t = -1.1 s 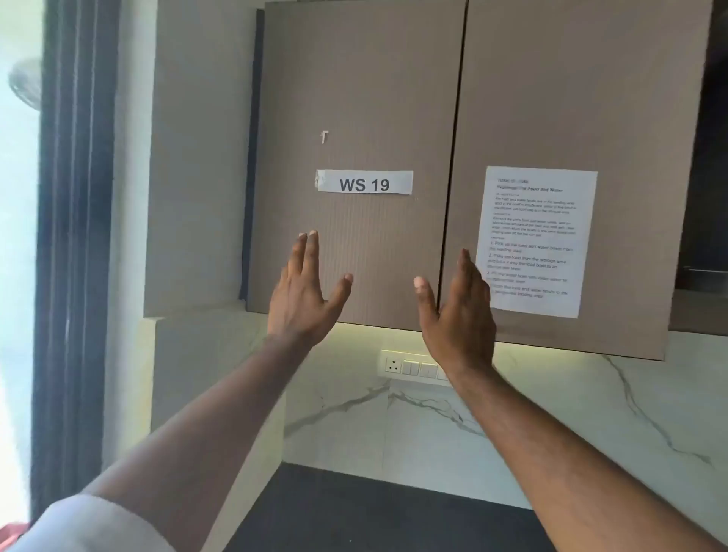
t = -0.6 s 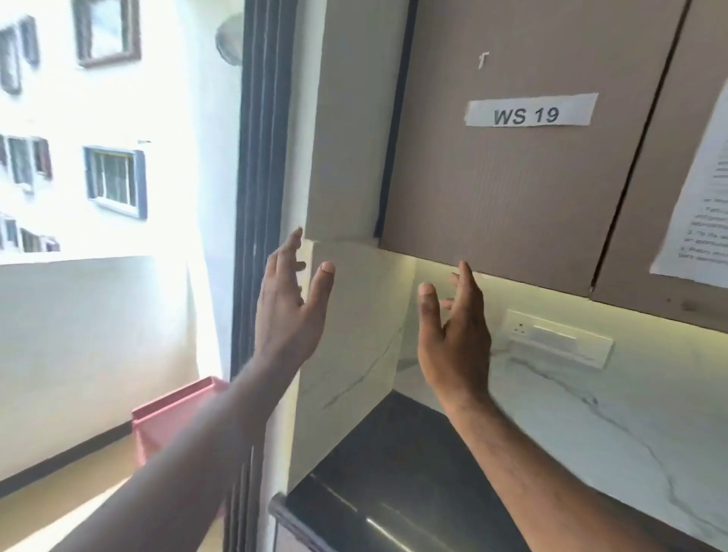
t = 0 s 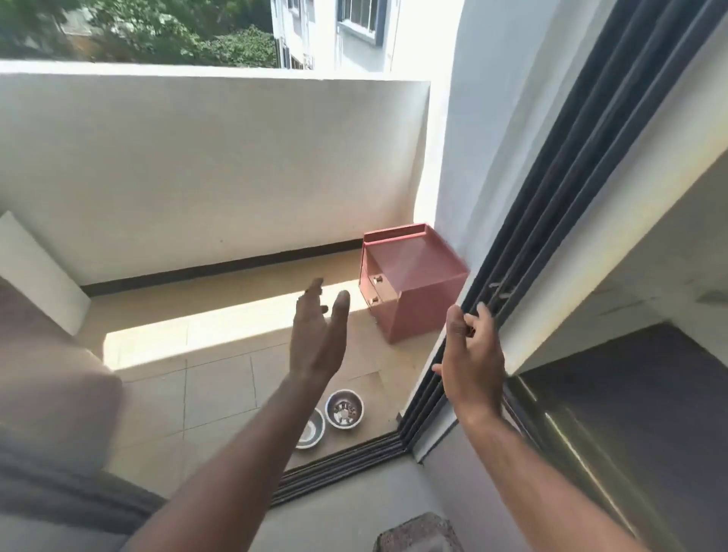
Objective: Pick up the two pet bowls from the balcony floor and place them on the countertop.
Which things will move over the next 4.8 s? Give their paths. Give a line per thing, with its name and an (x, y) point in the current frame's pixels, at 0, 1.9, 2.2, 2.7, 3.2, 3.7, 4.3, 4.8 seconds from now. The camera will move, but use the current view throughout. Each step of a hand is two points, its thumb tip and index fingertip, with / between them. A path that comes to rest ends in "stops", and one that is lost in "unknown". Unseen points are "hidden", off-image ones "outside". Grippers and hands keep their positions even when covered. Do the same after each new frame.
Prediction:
empty steel water bowl: (307, 429) (301, 433) (299, 417) (296, 375) (318, 356) (400, 377) (566, 419) (657, 445)
steel bowl with kibble: (344, 409) (343, 407) (348, 396) (363, 358) (403, 360) (515, 425) outside outside
left hand: (344, 292)/(321, 274) (290, 440)/(286, 431) (288, 428)/(287, 412) (279, 386)/(281, 371) (298, 366)/(296, 354) (388, 402)/(382, 378) (567, 438)/(552, 416) (633, 438)/(636, 427)
right hand: (455, 305)/(482, 296) (350, 421)/(361, 414) (357, 413)/(363, 406) (378, 378)/(384, 373) (420, 391)/(425, 379) (530, 455)/(534, 448) outside outside

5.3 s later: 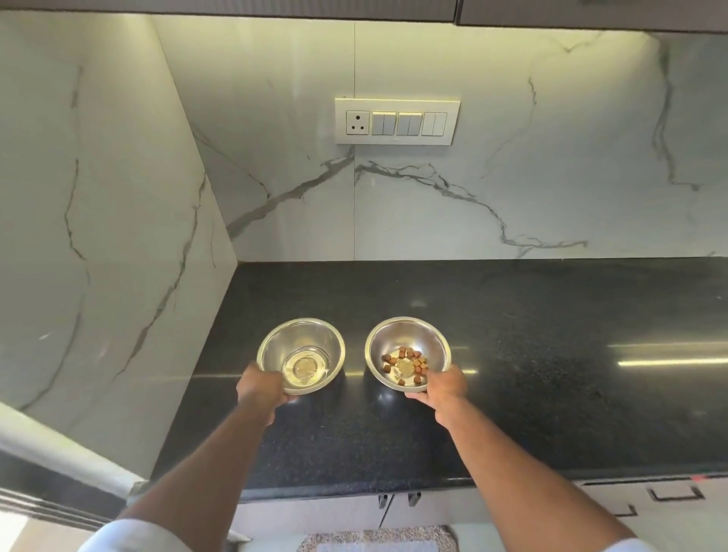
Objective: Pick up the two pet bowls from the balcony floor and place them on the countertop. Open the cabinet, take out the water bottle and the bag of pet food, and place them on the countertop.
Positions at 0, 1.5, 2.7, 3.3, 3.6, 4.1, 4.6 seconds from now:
brown cabinet door labelled WS 19: (273, 8) outside hidden hidden hidden hidden outside
left hand: (272, 384)/(266, 370) outside unknown
right hand: (424, 376)/(431, 369) outside unknown

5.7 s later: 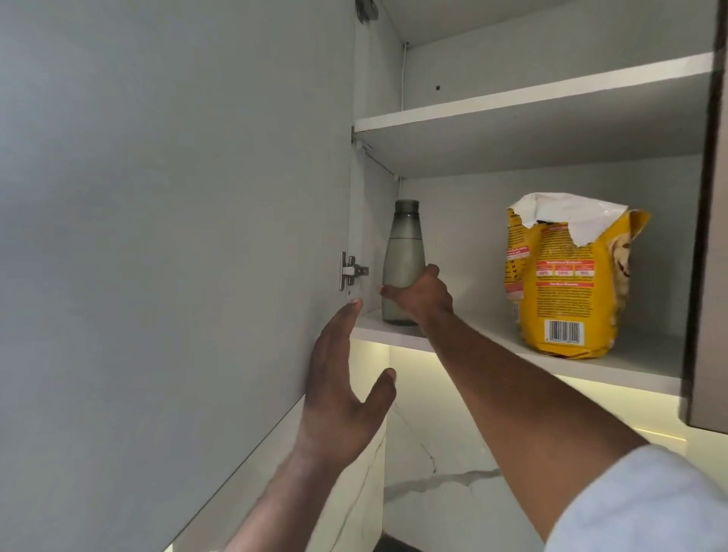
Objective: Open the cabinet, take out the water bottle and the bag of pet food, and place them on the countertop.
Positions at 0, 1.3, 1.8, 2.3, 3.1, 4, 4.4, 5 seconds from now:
grey-green water bottle: (404, 264) outside outside outside outside stops
yellow pet food bag: (571, 275) (571, 275) (571, 275) (571, 275) (571, 275) (575, 268) (618, 281) outside
left hand: (382, 372)/(354, 304) outside/(387, 548) outside/(364, 547) outside/(365, 539) (451, 521)/(408, 445) (468, 391)/(442, 334) (551, 318)/(483, 285) outside
right hand: (377, 286)/(425, 275) outside outside outside (469, 457)/(498, 405) (528, 307)/(624, 276) (569, 332)/(636, 281) outside

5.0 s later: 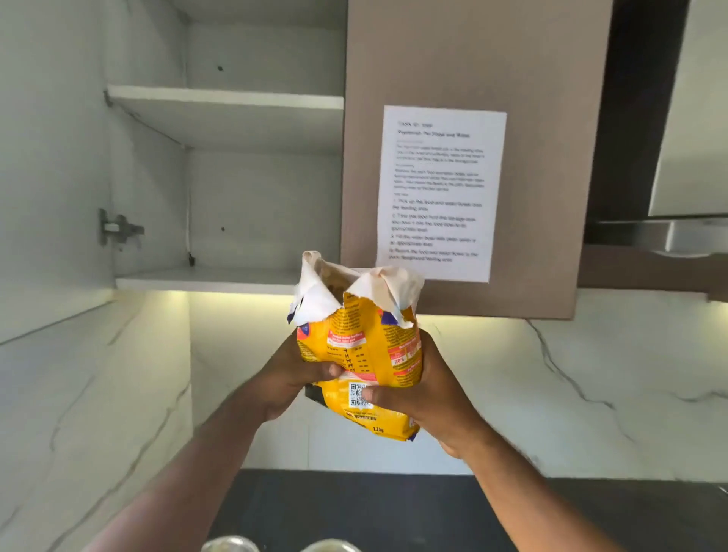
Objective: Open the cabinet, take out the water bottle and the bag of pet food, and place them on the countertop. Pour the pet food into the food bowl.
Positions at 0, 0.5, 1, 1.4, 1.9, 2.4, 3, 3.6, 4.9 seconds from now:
brown cabinet door labelled WS 19: (55, 154) (55, 154) (55, 154) (55, 154) (55, 154) (55, 154) (55, 154) outside (202, 131)
yellow pet food bag: (359, 347) (455, 507) (448, 527) (443, 522) outside stops
left hand: (351, 368)/(355, 337) outside/(416, 512) outside/(428, 541) outside/(429, 535) (387, 544)/(382, 487) (321, 442)/(286, 391) outside outside (288, 345)/(262, 306)
right hand: (363, 395)/(388, 331) outside/(476, 492) outside/(476, 533) outside/(473, 534) outside/(496, 515) (375, 419)/(402, 363) outside outside (322, 267)/(328, 230)

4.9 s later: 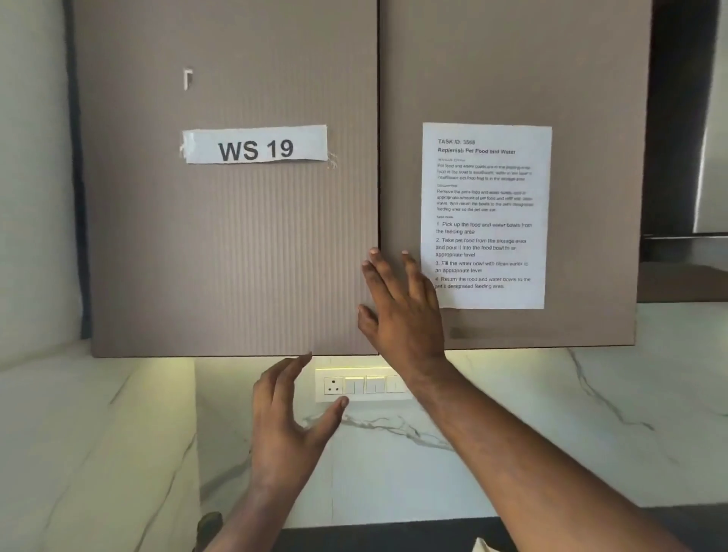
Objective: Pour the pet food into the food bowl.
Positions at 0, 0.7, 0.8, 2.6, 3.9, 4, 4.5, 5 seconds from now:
brown cabinet door labelled WS 19: (230, 159) (225, 186) (225, 186) hidden hidden hidden hidden hidden
yellow pet food bag: (485, 545) (485, 545) (485, 545) outside outside outside outside outside
left hand: (342, 403)/(308, 357) (345, 411)/(318, 367) (352, 419)/(325, 375) outside outside outside outside outside
right hand: (369, 306)/(374, 264) (369, 338)/(381, 296) (370, 362)/(384, 318) outside outside outside outside outside

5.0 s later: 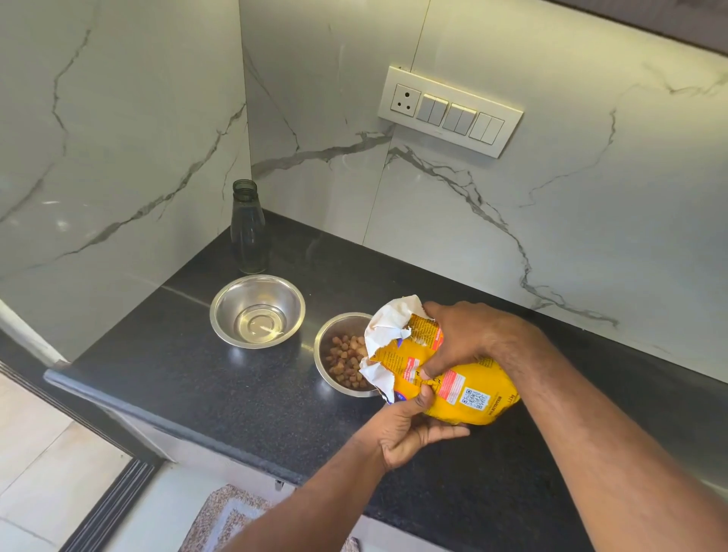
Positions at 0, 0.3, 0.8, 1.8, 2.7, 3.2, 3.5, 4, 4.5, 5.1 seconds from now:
yellow pet food bag: (436, 366) (438, 365) (440, 367) (446, 366) (442, 358) (437, 350) (443, 354) (463, 376) (486, 382) (493, 385)
left hand: (447, 393)/(444, 381) (448, 390)/(445, 379) (452, 391)/(448, 381) (455, 388)/(456, 380) (440, 378)/(452, 370) (439, 366)/(446, 360) (441, 372)/(450, 366) (457, 398)/(459, 383) (477, 417)/(462, 378) (472, 408)/(462, 347)
right hand: (421, 379)/(422, 319) (423, 377)/(421, 315) (426, 379)/(423, 317) (431, 380)/(424, 316) (425, 370)/(419, 310) (419, 358)/(413, 300) (424, 364)/(417, 305) (452, 393)/(446, 331) (497, 419)/(507, 377) (483, 437)/(510, 401)

